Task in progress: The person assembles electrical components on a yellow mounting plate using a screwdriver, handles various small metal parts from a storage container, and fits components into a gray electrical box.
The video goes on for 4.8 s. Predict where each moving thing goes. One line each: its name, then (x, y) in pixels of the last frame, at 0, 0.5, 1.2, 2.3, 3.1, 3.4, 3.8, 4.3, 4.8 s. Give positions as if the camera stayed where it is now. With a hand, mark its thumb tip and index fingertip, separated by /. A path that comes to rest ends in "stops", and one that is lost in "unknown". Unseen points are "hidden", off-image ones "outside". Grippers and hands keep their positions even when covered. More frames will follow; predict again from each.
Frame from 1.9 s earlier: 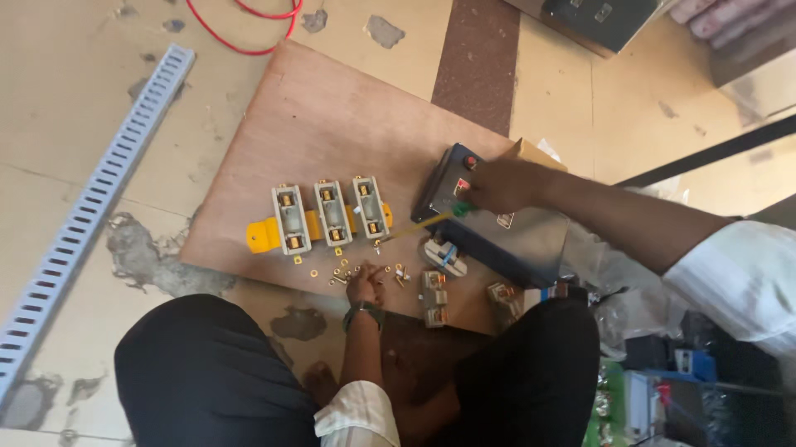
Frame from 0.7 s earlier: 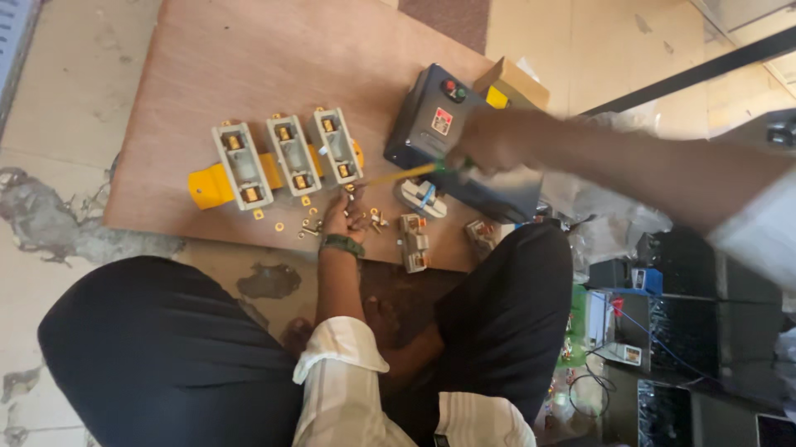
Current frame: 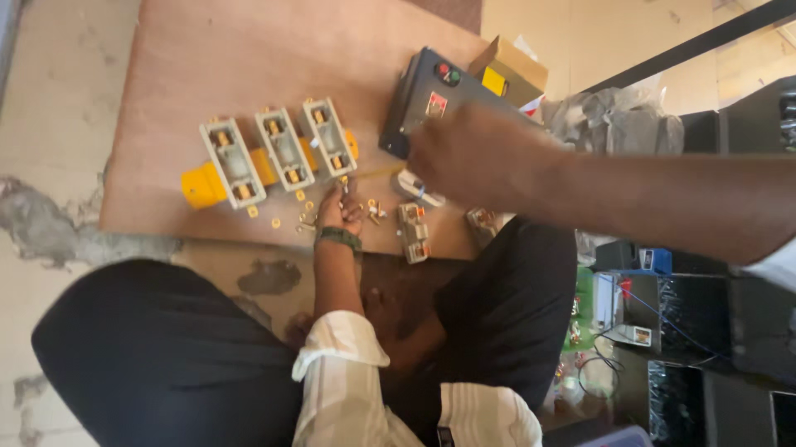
green-handled screwdriver with yellow shaft: (400, 169) (406, 167) (404, 160) (421, 148) (409, 154) (404, 149) (399, 140) (403, 146) (396, 144)
left hand: (336, 173)/(345, 170) (336, 155)/(344, 159) (335, 156)/(343, 153) stops
right hand: (446, 183)/(442, 164) (465, 184)/(461, 176) (450, 160)/(430, 146) (445, 140)/(454, 159) (453, 149)/(457, 139) (449, 140)/(441, 129) (414, 129)/(440, 126) (425, 156)/(426, 130) (427, 151)/(420, 121)

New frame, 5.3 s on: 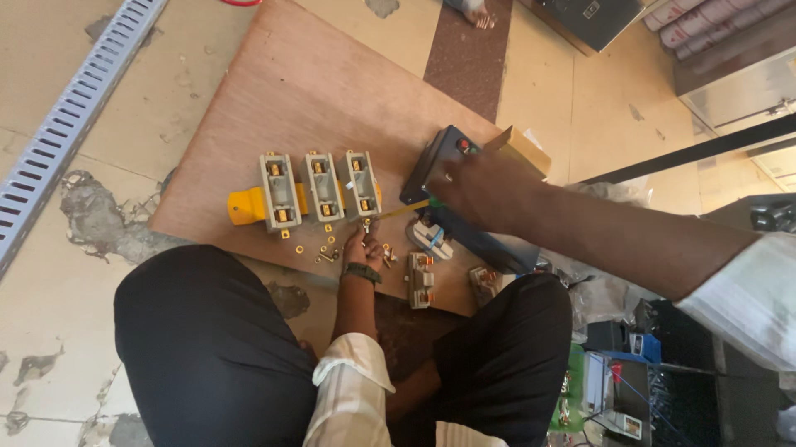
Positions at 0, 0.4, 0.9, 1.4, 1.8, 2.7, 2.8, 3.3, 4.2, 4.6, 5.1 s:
green-handled screwdriver with yellow shaft: (423, 204) (409, 212) (418, 212) (412, 199) (424, 195) (425, 195) (428, 194) (434, 191) (404, 204) (405, 213) (388, 235)
small brass terminal screw: (367, 222) (366, 222) (368, 221) (370, 218) (372, 218) (373, 212) (374, 215) (375, 218) (384, 220) (379, 221) (373, 223)
left hand: (361, 208)/(367, 206) (361, 210)/(367, 212) (362, 211)/(368, 209) (361, 201)/(369, 199) (365, 208)/(372, 206) (365, 200)/(375, 209) (371, 203)/(376, 211) (362, 207)/(371, 204) (367, 215)/(373, 228) (367, 232)/(376, 214) (373, 235)/(379, 220)
right hand: (449, 207)/(444, 188) (435, 211)/(439, 204) (453, 219)/(451, 206) (432, 206)/(416, 192) (427, 190)/(428, 168) (426, 202)/(424, 180) (422, 195)/(437, 173) (431, 193)/(445, 159) (394, 213)/(391, 199) (392, 221)/(391, 208) (382, 246)/(381, 234)

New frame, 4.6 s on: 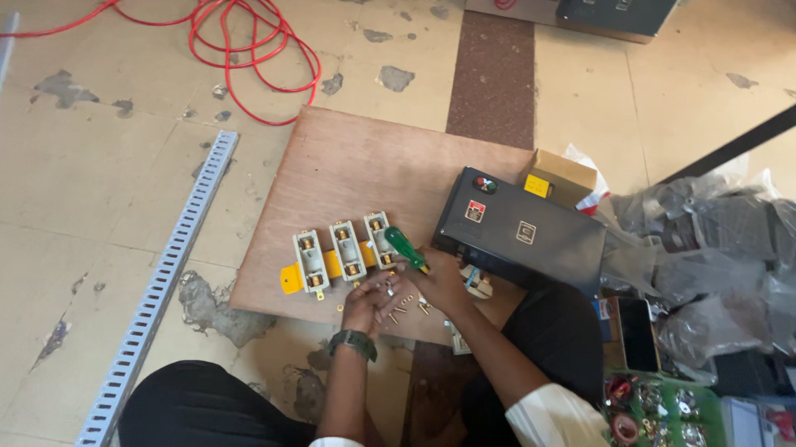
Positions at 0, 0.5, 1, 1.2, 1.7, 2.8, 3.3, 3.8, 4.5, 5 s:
green-handled screwdriver with yellow shaft: (417, 261) (407, 284) (447, 265) (431, 282) (418, 278) (412, 282) (419, 289) (428, 293) (422, 285) (408, 284)
small brass screw with washer: hidden hidden hidden hidden (402, 329) (398, 305) (403, 309) (391, 307) (388, 302) (394, 299)
left hand: (385, 285)/(393, 266) (394, 286)/(401, 271) (392, 295)/(404, 293) (405, 310)/(408, 310) (408, 320)/(406, 310) (408, 295)/(404, 292) (414, 304)/(414, 300) (395, 295)/(393, 298) (390, 291)/(390, 286) (389, 291)/(395, 280)
right hand: (404, 271)/(403, 259) (403, 296)/(400, 285) (446, 270)/(439, 268) (435, 289)/(435, 285) (423, 279)/(432, 278) (402, 299)/(402, 296) (406, 299)/(404, 297) (423, 297)/(436, 292) (401, 299)/(402, 293) (394, 296)/(396, 292)

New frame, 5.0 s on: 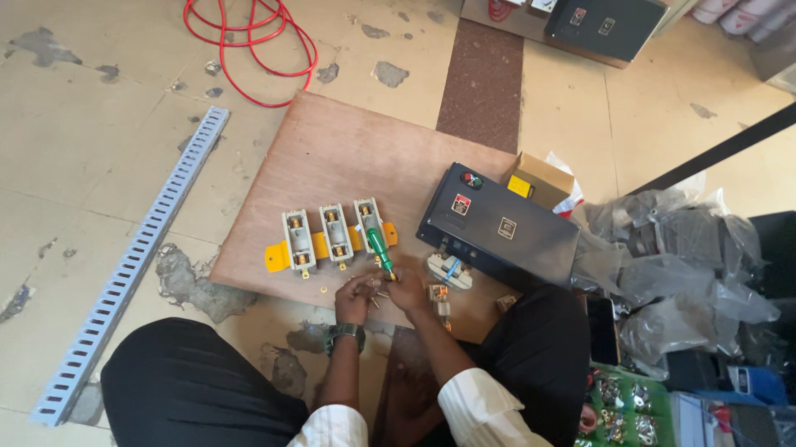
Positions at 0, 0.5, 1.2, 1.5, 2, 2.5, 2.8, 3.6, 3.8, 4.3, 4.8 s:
green-handled screwdriver with yellow shaft: (391, 271) (411, 196) (389, 224) (394, 223) (394, 228) (384, 234) (402, 214) (400, 219) (402, 218) (401, 219) (385, 221)
small brass screw with washer: (377, 283) (363, 274) (341, 260) stops
left hand: (373, 274)/(379, 264) (350, 252)/(338, 252) (359, 256)/(345, 268) (357, 254)/(342, 268) (359, 250)/(342, 264) (359, 257)/(344, 266) stops
right hand: (376, 282)/(377, 278) (394, 220)/(388, 214) (381, 236)/(373, 223) (386, 238)/(377, 225) (390, 242)/(382, 236) (377, 242)/(369, 237) (390, 223)/(389, 218) (388, 225)/(390, 219) (388, 225)/(391, 219) (387, 227)/(389, 222) (371, 232)/(370, 224)

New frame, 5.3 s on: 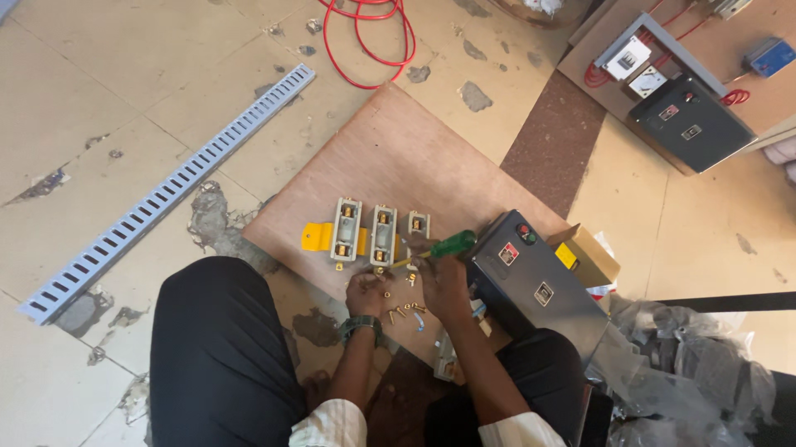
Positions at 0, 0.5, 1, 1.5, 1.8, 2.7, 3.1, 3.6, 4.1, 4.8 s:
green-handled screwdriver with yellow shaft: (430, 252) (414, 245) (413, 243) (405, 244) (410, 237) (403, 242) (406, 246) (405, 236) (405, 244) (410, 241)
left hand: (386, 274)/(375, 273) (410, 230)/(404, 220) (432, 252)/(421, 219) (438, 253)/(424, 226) (432, 249)/(427, 222) (433, 256)/(429, 215) (425, 249)/(414, 216) (428, 243)/(421, 218) (429, 251)/(434, 224) (434, 248)/(433, 229)
right hand: (414, 260)/(417, 250) (397, 257)/(405, 245) (390, 254)/(398, 241) (387, 255)/(395, 243) (388, 258)/(390, 247) (386, 258)/(397, 248) (387, 259)/(397, 253) (384, 260)/(388, 246) stops

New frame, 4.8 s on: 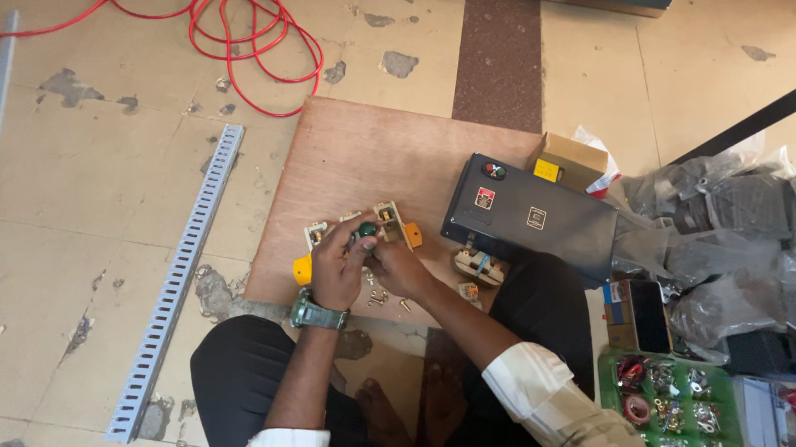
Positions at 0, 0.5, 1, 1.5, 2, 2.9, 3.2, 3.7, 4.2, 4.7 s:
green-handled screwdriver with yellow shaft: (367, 235) (366, 231) (360, 245) (353, 263) (353, 255) (365, 252) (368, 251) (365, 249) (435, 221) (407, 282)
left hand: (375, 234)/(371, 217) (374, 238)/(359, 226) (374, 276)/(376, 267) (378, 270)/(385, 273) (376, 273)/(381, 274) (377, 270)/(382, 271) (377, 271)/(385, 272) (376, 273)/(372, 269) (384, 272)/(380, 261) (388, 301)/(386, 292)
right hand: (364, 262)/(365, 246) (381, 234)/(364, 200) (360, 255)/(347, 240) (362, 279)/(340, 257) (359, 283)/(343, 247) (361, 254)/(352, 234) (369, 256)/(356, 232) (363, 265)/(355, 242) (409, 235)/(412, 233) (406, 294)/(411, 284)

